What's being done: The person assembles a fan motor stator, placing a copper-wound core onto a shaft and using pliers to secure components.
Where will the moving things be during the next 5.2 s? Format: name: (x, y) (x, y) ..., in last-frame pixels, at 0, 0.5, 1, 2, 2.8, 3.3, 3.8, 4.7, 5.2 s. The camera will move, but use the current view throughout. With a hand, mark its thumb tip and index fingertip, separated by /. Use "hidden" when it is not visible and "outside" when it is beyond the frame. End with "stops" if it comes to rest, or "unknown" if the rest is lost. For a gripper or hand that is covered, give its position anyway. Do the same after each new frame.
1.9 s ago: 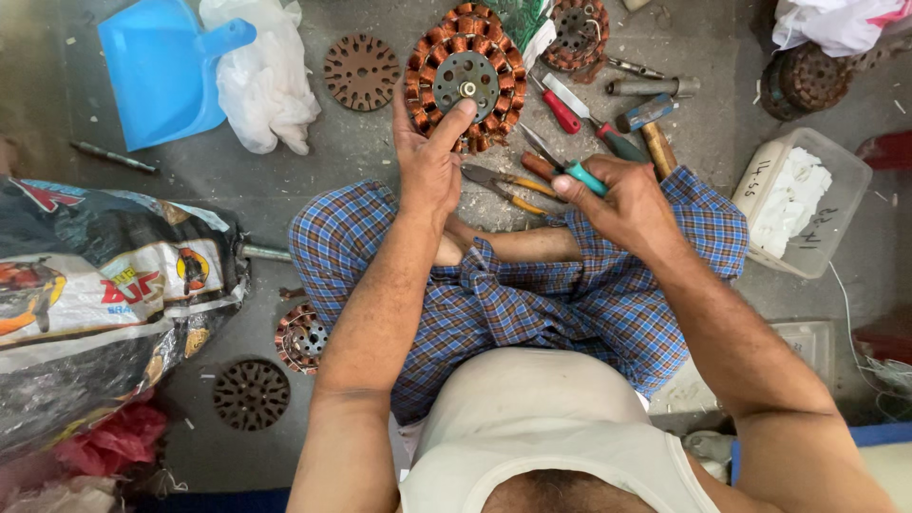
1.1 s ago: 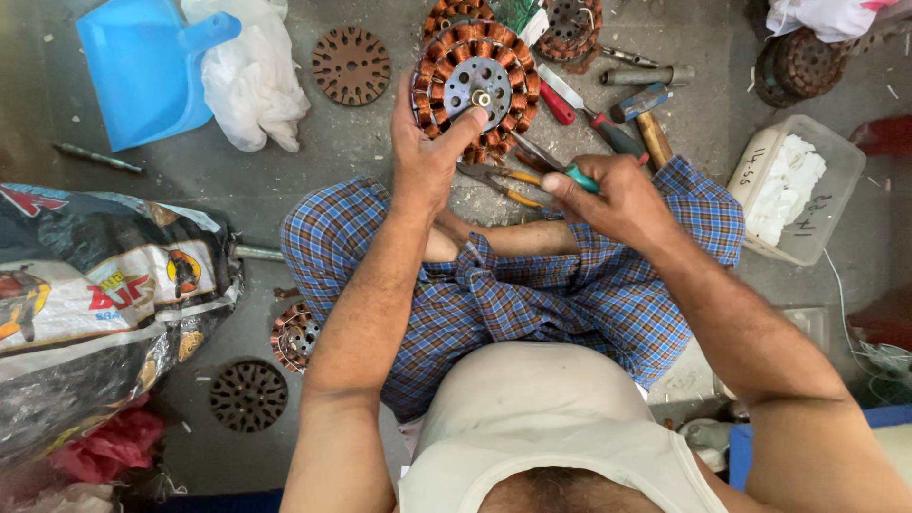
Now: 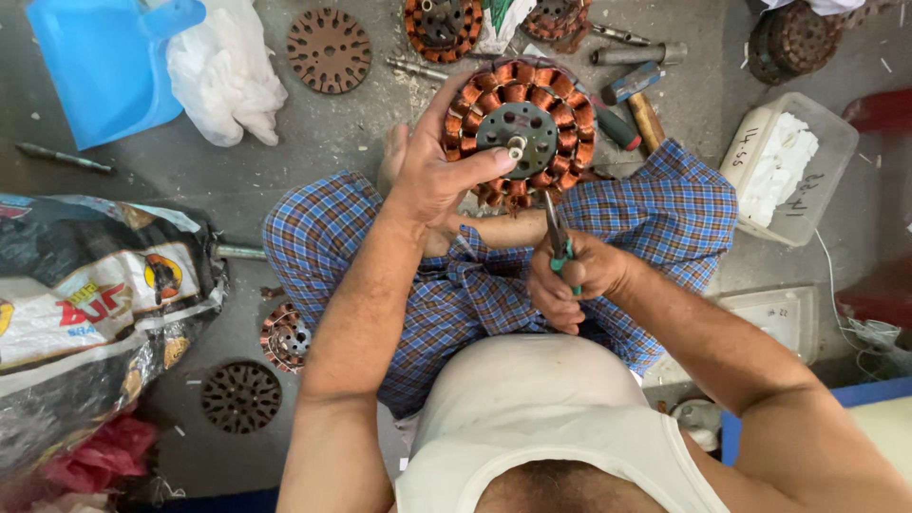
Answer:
copper-wound stator on shaft: (519, 134) (504, 90) (485, 94) (498, 114) (515, 135) (507, 141) (484, 127) (464, 105) (583, 83)
teal-handled needle-nose pliers: (559, 245) (544, 200) (593, 196) (583, 199) (548, 238) (553, 229) (547, 232) (553, 199) (597, 147)
left hand: (501, 159)/(485, 70) (485, 135)/(455, 73) (470, 116)/(436, 55) (463, 99)/(464, 78) (489, 118)/(492, 97) (489, 119)/(488, 98) (447, 110)/(451, 86) (432, 109)/(429, 80) (552, 37)/(555, 26)
right hand: (579, 262)/(571, 290) (543, 205)/(528, 231) (580, 217)/(575, 219) (561, 214)/(580, 217) (565, 233)/(574, 267) (550, 231)/(555, 263) (554, 248)/(541, 273) (543, 222)/(558, 207) (759, 53)/outside

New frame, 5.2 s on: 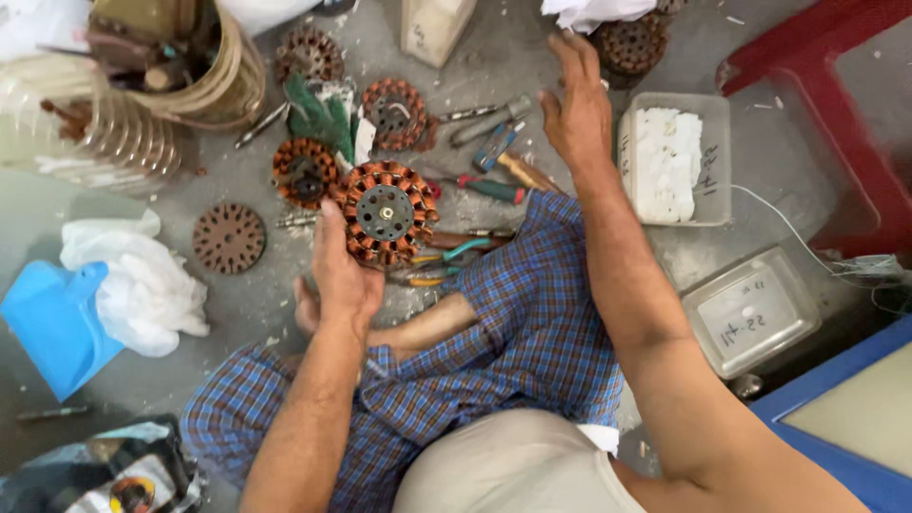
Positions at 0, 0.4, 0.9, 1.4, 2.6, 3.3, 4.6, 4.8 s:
copper-wound stator on shaft: (385, 214) (476, 80) outside outside outside (529, 8) (390, 116) (307, 186)
white and pink cloth: (598, 11) outside outside outside outside outside (565, 16) (524, 40)
left hand: (326, 207)/(342, 183) (440, 59)/(439, 73) outside outside outside outside/(507, 1) (357, 130)/(347, 107) (276, 212)/(257, 181)
right hand: (536, 102)/(548, 49) (564, 16)/(570, 31) (614, 12)/outside (566, 6)/outside (574, 13)/(572, 7) (547, 9)/outside (580, 23)/outside (455, 134)/(445, 109)

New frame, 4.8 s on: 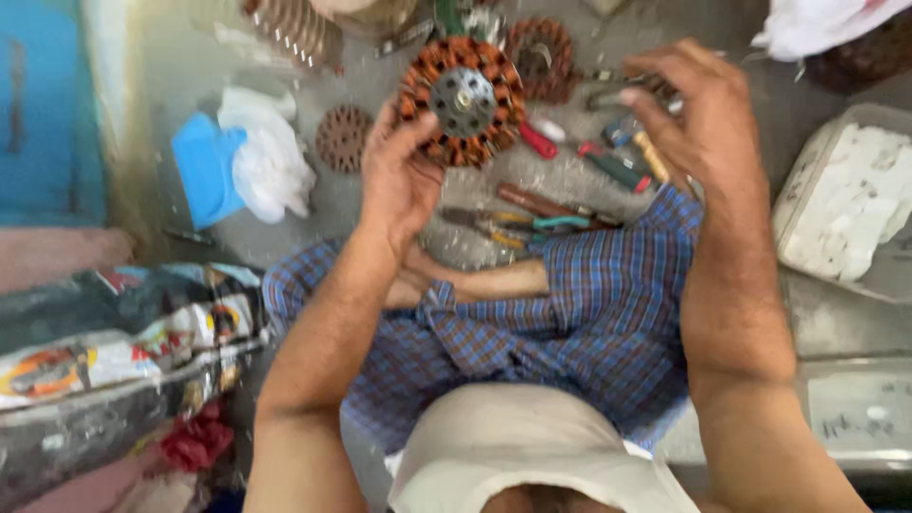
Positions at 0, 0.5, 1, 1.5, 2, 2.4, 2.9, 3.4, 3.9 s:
copper-wound stator on shaft: (462, 101) (338, 136) (326, 130) (343, 143) (375, 167) (379, 168) (389, 173) (397, 187) (401, 176)
teal-handled needle-nose pliers: (549, 222) (549, 222) (536, 209) (521, 187) (518, 222) (501, 225) (504, 220) (517, 243) (497, 272)
left hand: (426, 117)/(419, 79) (304, 148)/(306, 120) (289, 149)/(296, 123) (311, 153)/(314, 121) (309, 150)/(342, 119) (320, 149)/(348, 121) (339, 151)/(369, 126) (353, 157)/(384, 137) (312, 161)/(378, 122)
right hand: (636, 96)/(639, 64) (532, 226)/(506, 168) (538, 221)/(548, 201) (504, 205)/(516, 207) (510, 230)/(512, 244) (490, 248)/(493, 240) (490, 246)/(508, 233) (494, 259)/(524, 271) (509, 253)/(504, 300)

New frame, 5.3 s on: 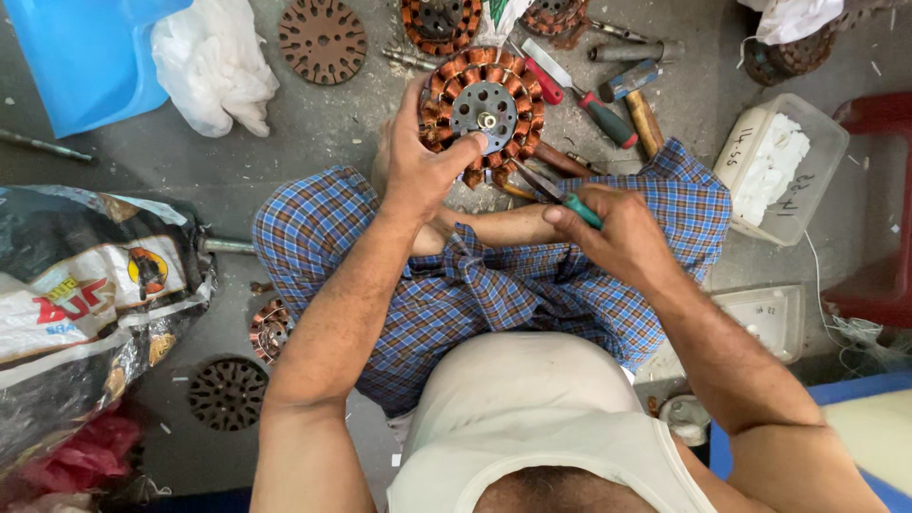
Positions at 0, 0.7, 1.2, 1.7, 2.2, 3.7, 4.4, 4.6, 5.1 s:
copper-wound stator on shaft: (482, 115) (506, 145) (509, 147) (526, 160) (526, 114) (498, 124) (516, 155) (528, 146) (489, 108)
teal-handled needle-nose pliers: (569, 201) (541, 250) (543, 236) (554, 269) (544, 233) (565, 211) (553, 260) (554, 260) (524, 218)
left hand: (481, 146)/(434, 77) (501, 166)/(482, 94) (503, 167)/(486, 102) (512, 181)/(498, 101) (505, 152)/(493, 97) (490, 149)/(445, 104) (495, 187)/(488, 142) (510, 188)/(506, 136) (494, 142)/(453, 92)
right hand: (550, 216)/(567, 226) (560, 244)/(565, 279) (539, 235)/(539, 255) (569, 261)/(561, 305) (560, 226)/(535, 257) (549, 221)/(560, 239) (567, 252)/(554, 297) (582, 249)/(562, 298) (521, 219)/(508, 234)

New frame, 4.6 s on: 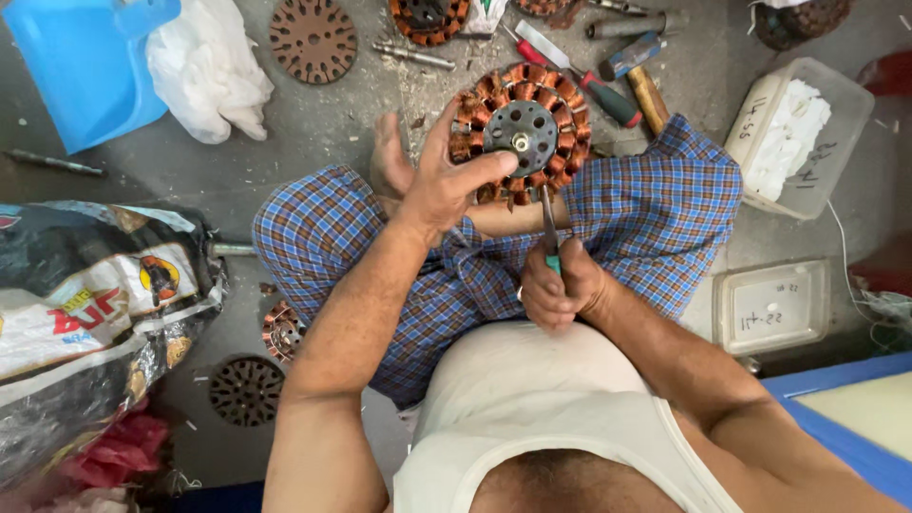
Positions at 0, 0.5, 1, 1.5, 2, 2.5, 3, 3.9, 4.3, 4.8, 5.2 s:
copper-wound stator on shaft: (520, 134) (477, 96) (472, 86) (476, 89) (478, 98) (483, 103) (503, 124) (475, 104) (481, 118) (491, 140) (511, 143)
teal-handled needle-nose pliers: (551, 251) (519, 208) (565, 190) (559, 192) (550, 195) (535, 209) (532, 238) (584, 193) (577, 196) (561, 227) (559, 237)
left hand: (504, 178)/(496, 124) (483, 132)/(440, 81) (471, 118)/(429, 73) (483, 123)/(432, 83) (479, 130)/(431, 94) (483, 139)/(442, 99) (486, 163)/(464, 102) (475, 138)/(428, 84) (479, 153)/(426, 97) (483, 179)/(484, 164) (488, 172)/(460, 111)
right hand: (579, 239)/(561, 289) (516, 210)/(504, 225) (554, 210)/(549, 208) (549, 209)/(564, 218) (540, 206)/(531, 222) (539, 209)/(537, 241) (553, 240)/(557, 276) (570, 211)/(578, 210) (560, 214)/(574, 211) (546, 237)/(555, 255) (557, 239)/(544, 260)

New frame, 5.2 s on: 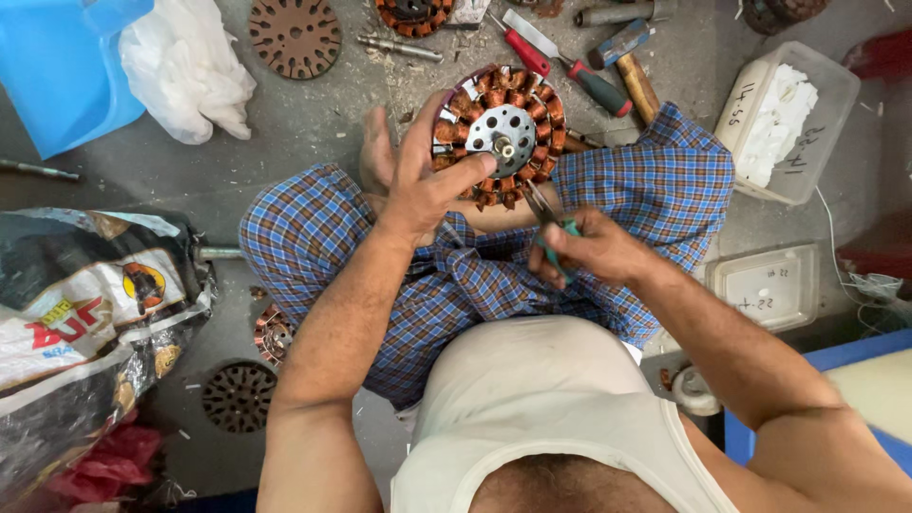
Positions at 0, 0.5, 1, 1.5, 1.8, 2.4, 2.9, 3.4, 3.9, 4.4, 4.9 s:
copper-wound stator on shaft: (499, 137) (493, 120) (462, 96) (454, 98) (468, 106) (477, 122) (494, 142) (483, 118) (463, 100) (456, 105) (473, 118)
teal-handled needle-nose pliers: (551, 229) (544, 231) (516, 213) (560, 189) (567, 188) (555, 204) (535, 247) (539, 226) (509, 215) (571, 195) (571, 196)
left hand: (477, 167)/(446, 107) (434, 153)/(443, 86) (456, 132)/(395, 107) (460, 134)/(402, 79) (474, 142)/(416, 92) (479, 153)/(430, 91) (488, 176)/(458, 108) (450, 150)/(434, 81) (451, 137)/(417, 62) (452, 139)/(402, 55) (473, 152)/(424, 68)
right hand: (549, 232)/(538, 253) (579, 211)/(555, 273) (519, 227)/(502, 244) (552, 210)/(548, 199) (554, 211)/(558, 204) (543, 217)/(543, 232) (553, 246)/(558, 278) (559, 217)/(559, 257) (518, 228)/(509, 260) (562, 218)/(566, 207) (556, 220)/(565, 213)

